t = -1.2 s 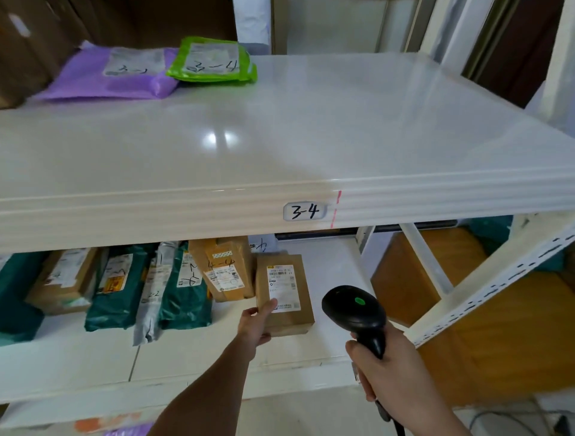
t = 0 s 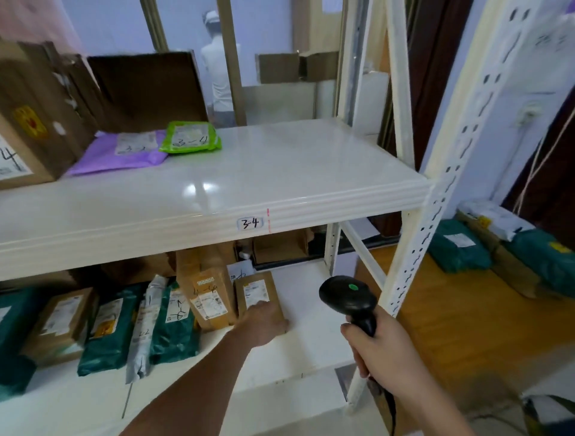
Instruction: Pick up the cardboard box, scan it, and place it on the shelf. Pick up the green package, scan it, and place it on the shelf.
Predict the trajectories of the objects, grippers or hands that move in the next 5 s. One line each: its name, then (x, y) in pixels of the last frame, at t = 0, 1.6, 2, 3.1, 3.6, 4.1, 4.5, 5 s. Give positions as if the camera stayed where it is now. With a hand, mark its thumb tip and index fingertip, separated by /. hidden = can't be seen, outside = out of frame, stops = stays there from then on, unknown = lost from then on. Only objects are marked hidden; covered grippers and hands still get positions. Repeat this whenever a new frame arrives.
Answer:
black handheld barcode scanner: (350, 301) outside outside (558, 231) (547, 225) (556, 230) (558, 237) (529, 232)
wide green package marked -4: (458, 245) (458, 245) (458, 245) hidden (448, 265) (450, 276) (453, 276) (449, 274)
left hand: (289, 320)/(275, 311) (533, 319)/(501, 302) (507, 281)/(487, 274) unknown
right hand: (343, 328)/(345, 324) outside outside (551, 237)/(556, 236) (540, 231)/(543, 228) (551, 236)/(554, 236) (552, 245)/(555, 245) (527, 241)/(531, 247)

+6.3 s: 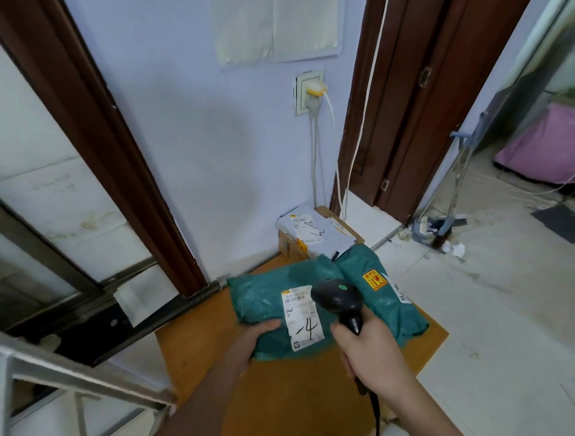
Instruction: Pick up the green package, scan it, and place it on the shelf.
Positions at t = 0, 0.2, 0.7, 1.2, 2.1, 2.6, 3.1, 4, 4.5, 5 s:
black handheld barcode scanner: (340, 301) (355, 272) (364, 276) (377, 290) (455, 380) outside hidden hidden hidden hidden
wide green package marked -4: (287, 307) (297, 262) (305, 247) (317, 257) (334, 302) outside outside hidden hidden hidden
left hand: (286, 328)/(277, 315) (299, 289)/(285, 272) (310, 283)/(291, 256) (316, 302)/(303, 268) (355, 373)/(322, 323) outside unknown
right hand: (334, 326)/(336, 324) (346, 300)/(348, 296) (355, 308)/(357, 315) (364, 323)/(372, 331) (443, 425)/outside outside unknown

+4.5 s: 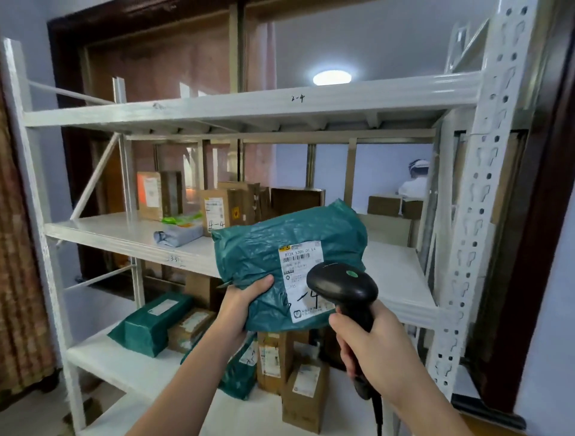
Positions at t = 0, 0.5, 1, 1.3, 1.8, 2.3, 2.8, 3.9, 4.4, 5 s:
black handheld barcode scanner: (344, 289) (336, 272) (384, 266) (391, 268) (386, 264) (367, 253) (354, 259) hidden outside outside
wide green package marked -4: (289, 265) (316, 221) (361, 240) (357, 235) (352, 231) (351, 229) (359, 227) (359, 227) hidden hidden
left hand: (275, 281)/(267, 268) (300, 225)/(292, 218) (346, 250)/(337, 235) (346, 244)/(339, 234) (342, 241)/(334, 231) (332, 237)/(319, 228) (321, 233)/(318, 234) outside outside outside
right hand: (332, 315)/(336, 318) (321, 291)/(323, 291) (370, 284)/(373, 280) (377, 283)/(382, 278) (365, 277)/(382, 263) (357, 270)/(363, 255) (344, 278)/(346, 279) unknown

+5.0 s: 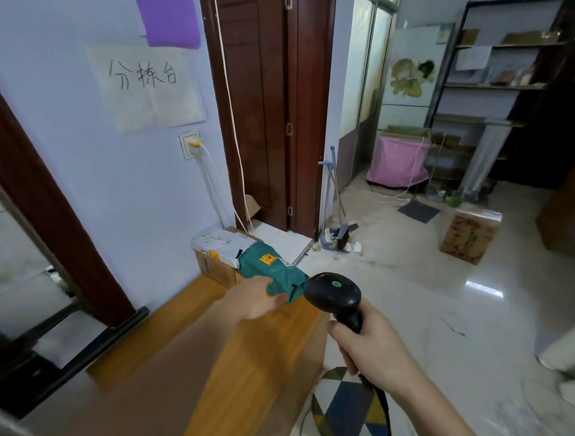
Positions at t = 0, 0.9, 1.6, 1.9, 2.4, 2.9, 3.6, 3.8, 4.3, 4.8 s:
black handheld barcode scanner: (334, 298) (313, 234) (317, 238) (311, 236) (286, 233) (270, 213) (265, 213) (265, 212) (259, 229) (251, 309)
narrow green package marked 3-2: (272, 270) (276, 278) (270, 283) (266, 281) (252, 252) (237, 224) (236, 218) (234, 219) (220, 240) (172, 326)
left hand: (292, 294)/(272, 279) (269, 242)/(240, 258) (268, 254)/(247, 267) (263, 254)/(241, 267) (246, 235)/(231, 245) (227, 205)/(213, 216) (234, 200)/(214, 213) (232, 204)/(212, 214) (215, 224)/(194, 234) (166, 317)/(134, 343)
right hand: (331, 327)/(329, 312) (309, 247)/(310, 242) (314, 249)/(315, 245) (309, 248)/(309, 242) (285, 248)/(283, 240) (267, 230)/(268, 228) (265, 229)/(264, 227) (264, 228)/(262, 224) (257, 245)/(257, 240) (259, 336)/(260, 330)

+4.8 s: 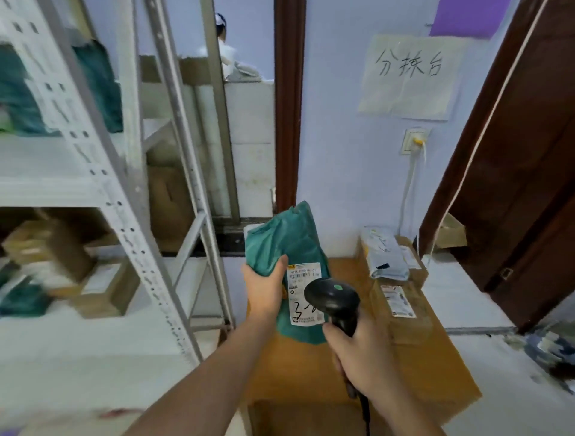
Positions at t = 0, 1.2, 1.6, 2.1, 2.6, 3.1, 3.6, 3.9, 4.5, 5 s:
black handheld barcode scanner: (333, 300) outside outside outside (66, 277) (114, 260) (125, 262) (126, 265) (105, 264) (21, 276)
narrow green package marked 3-2: (292, 270) outside outside outside (77, 282) (126, 283) (139, 279) (147, 281) (131, 272) (72, 277)
left hand: (287, 257)/(263, 257) outside outside outside (70, 262)/(61, 270) (126, 258)/(112, 262) (139, 251)/(134, 257) (143, 253)/(131, 252) (129, 268)/(131, 264) (86, 276)/(99, 259)
right hand: (324, 326)/(326, 321) outside outside outside (51, 298)/(55, 294) (106, 276)/(105, 270) (116, 278)/(117, 270) (113, 279)/(123, 271) (94, 282)/(98, 270) (3, 300)/(9, 295)

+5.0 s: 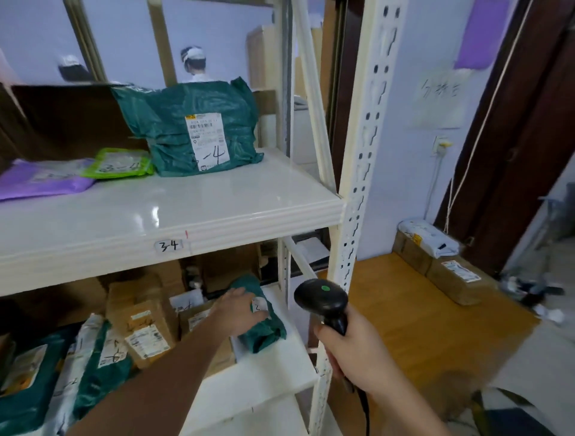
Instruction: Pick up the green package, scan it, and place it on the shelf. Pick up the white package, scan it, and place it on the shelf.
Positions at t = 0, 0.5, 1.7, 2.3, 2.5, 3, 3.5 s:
black handheld barcode scanner: (323, 301) (483, 417) outside (568, 249) (542, 237) (506, 230) (511, 232)
left hand: (269, 311)/(253, 295) (364, 369)/(342, 349) (499, 291)/(470, 277) (486, 253)/(463, 250) (472, 244)/(458, 248) (445, 238)/(433, 250) (441, 242)/(436, 252)
right hand: (317, 329)/(319, 323) outside outside (563, 262)/(564, 253) (539, 248)/(539, 241) (504, 237)/(504, 232) (507, 238)/(509, 234)

